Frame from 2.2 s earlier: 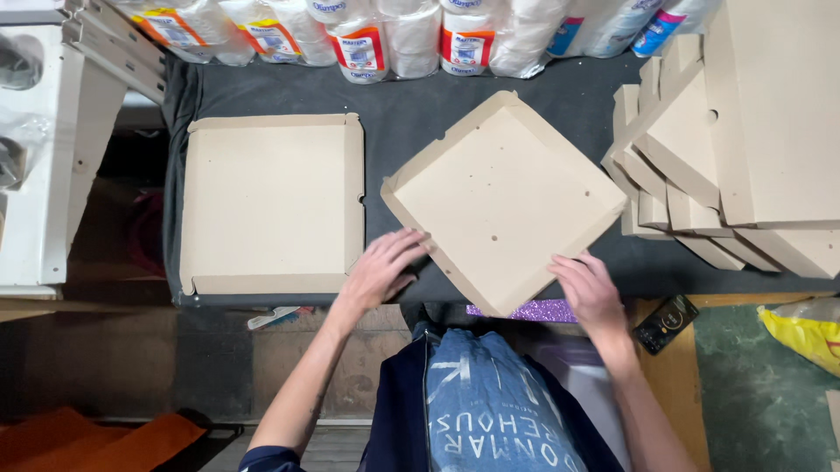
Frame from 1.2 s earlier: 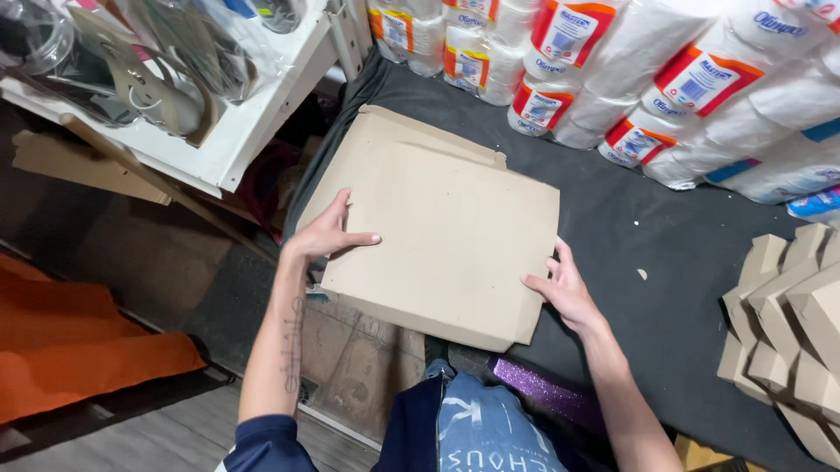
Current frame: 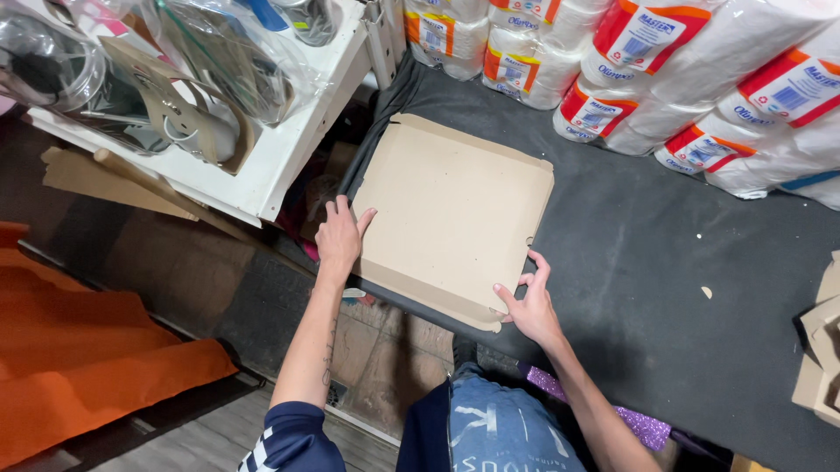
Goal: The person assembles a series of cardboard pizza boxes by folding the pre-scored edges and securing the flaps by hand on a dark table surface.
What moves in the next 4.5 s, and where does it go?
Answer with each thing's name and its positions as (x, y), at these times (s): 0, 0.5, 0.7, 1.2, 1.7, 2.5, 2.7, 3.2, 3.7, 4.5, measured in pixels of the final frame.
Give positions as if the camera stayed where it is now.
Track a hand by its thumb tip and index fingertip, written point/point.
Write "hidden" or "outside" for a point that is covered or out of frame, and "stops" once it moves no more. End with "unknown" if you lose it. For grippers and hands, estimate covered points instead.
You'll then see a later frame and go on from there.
brown cardboard pizza box tray: outside outside outside outside outside outside outside (666, 324) (656, 300) (630, 292)
left hand: (376, 210)/(347, 207) (376, 212)/(347, 206) (378, 212)/(360, 195) (506, 265)/(495, 231) outside outside outside (618, 308)/(611, 298) (601, 294)/(613, 265) (693, 410)/(667, 403)
right hand: (498, 287)/(532, 253) (503, 291)/(526, 265) (502, 294)/(516, 264) (614, 337)/(623, 306) outside outside outside (815, 415)/(799, 397) (762, 384)/(781, 360) (710, 430)/(707, 423)

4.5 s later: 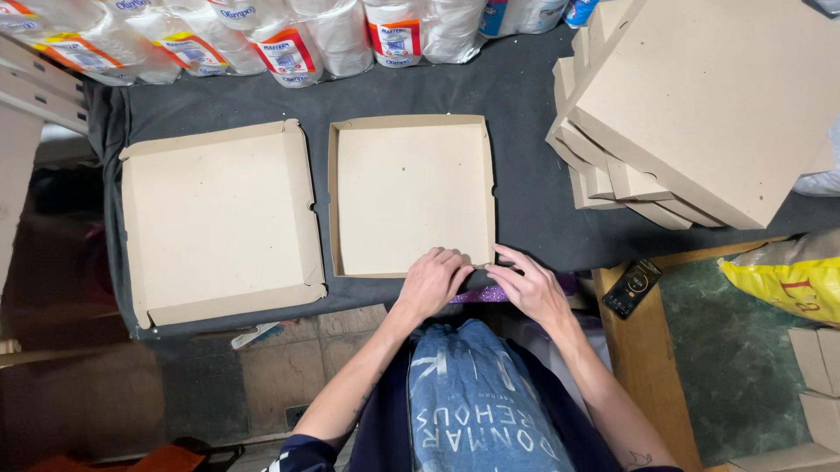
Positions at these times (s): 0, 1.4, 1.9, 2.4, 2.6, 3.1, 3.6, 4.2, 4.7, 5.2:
brown cardboard pizza box tray: (412, 195) (426, 169) (430, 170) (446, 178) (449, 170) (391, 195) (414, 195) (425, 168) (425, 168) (438, 177)
left hand: (475, 268)/(462, 273) (458, 260)/(449, 260) (463, 260)/(461, 260) (372, 257)/(372, 247) (421, 273)/(407, 259) (462, 265)/(462, 262) (417, 296)/(430, 278) (438, 270)/(429, 268) (456, 263)/(459, 259) (413, 272)/(424, 255)
right hand: (492, 276)/(488, 272) (470, 271)/(470, 267) (484, 267)/(486, 265) (532, 248)/(532, 243) (465, 273)/(466, 266) (474, 265)/(473, 262) (517, 257)/(516, 256) (461, 280)/(463, 274) (468, 270)/(471, 268) (513, 267)/(515, 266)

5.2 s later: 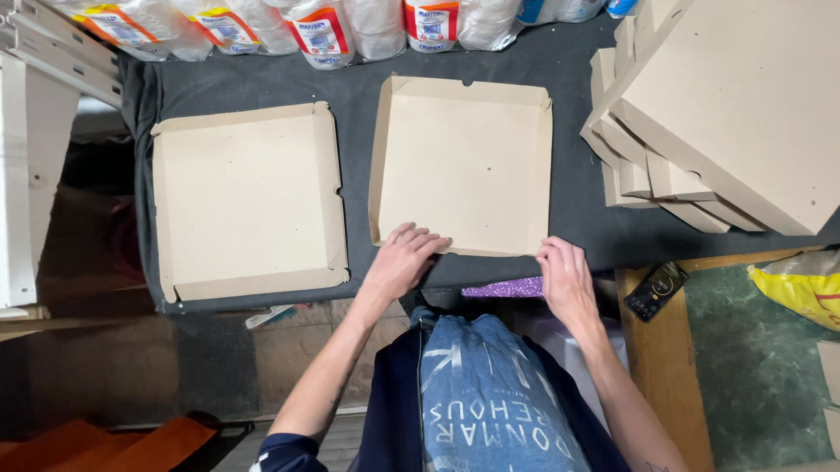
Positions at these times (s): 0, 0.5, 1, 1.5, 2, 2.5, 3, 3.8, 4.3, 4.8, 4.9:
brown cardboard pizza box tray: (462, 167) (465, 169) (456, 163) (389, 147) (261, 198) (242, 208) stops
brown cardboard pizza box tray: (745, 105) (745, 105) (745, 105) (745, 105) (745, 105) (745, 105) (745, 105) (745, 105) (745, 105) outside outside
left hand: (435, 261)/(447, 244) (374, 240)/(385, 233) (374, 243)/(381, 238) (236, 215)/(235, 211) (109, 277)/(110, 278) (156, 275)/(97, 295) (175, 275)/(147, 275) (186, 265)/(162, 254) (329, 207)/(303, 190) (654, 85)/(631, 67) (670, 81)/(643, 66)
right hand: (537, 261)/(539, 260) (536, 261)/(521, 253) (555, 244)/(552, 225) (494, 193)/(529, 144) (344, 159)/(348, 139) (288, 190)/(319, 142) (289, 181)/(316, 139) (313, 200)/(334, 178) (683, 204)/(696, 213) outside (838, 214)/outside

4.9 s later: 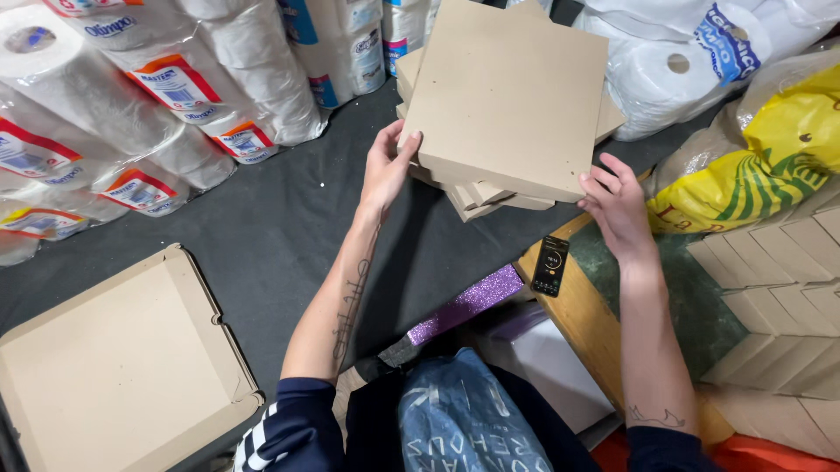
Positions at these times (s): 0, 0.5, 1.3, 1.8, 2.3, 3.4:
brown cardboard pizza box tray: (507, 98) (436, 208) (345, 343) (276, 294) (274, 275) (282, 271)
left hand: (420, 131)/(406, 123) (357, 246)/(354, 234) (283, 371)/(290, 378) (182, 355)/(193, 320) (275, 330)/(242, 315) (369, 313)/(365, 316)
right hand: (585, 174)/(608, 159) (486, 303)/(468, 300) (416, 274)/(428, 279) (408, 244)/(397, 226) (387, 297)/(378, 283) (407, 298)/(406, 294)

